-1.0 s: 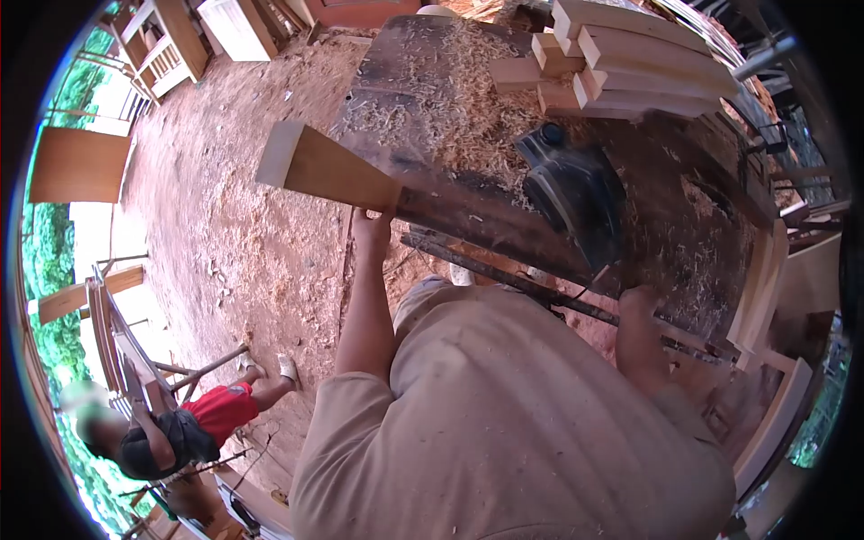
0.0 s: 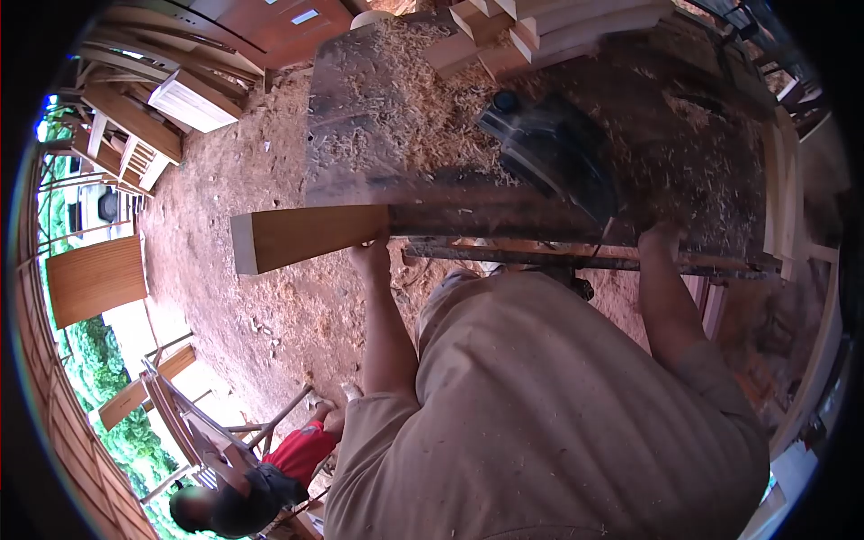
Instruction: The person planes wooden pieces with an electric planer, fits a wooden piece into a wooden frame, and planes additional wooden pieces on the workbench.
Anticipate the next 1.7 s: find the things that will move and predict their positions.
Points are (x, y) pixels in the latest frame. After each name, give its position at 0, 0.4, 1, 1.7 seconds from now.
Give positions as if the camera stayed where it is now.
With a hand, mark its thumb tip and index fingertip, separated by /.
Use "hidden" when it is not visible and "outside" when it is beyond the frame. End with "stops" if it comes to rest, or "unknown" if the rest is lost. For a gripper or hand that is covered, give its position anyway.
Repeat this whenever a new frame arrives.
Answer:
light brown wooden block: (311, 234) (310, 232) (322, 216) (330, 204)
right hand: (651, 226)/(663, 226) (652, 230)/(666, 226) (642, 222)/(653, 212) (652, 220)/(664, 207)

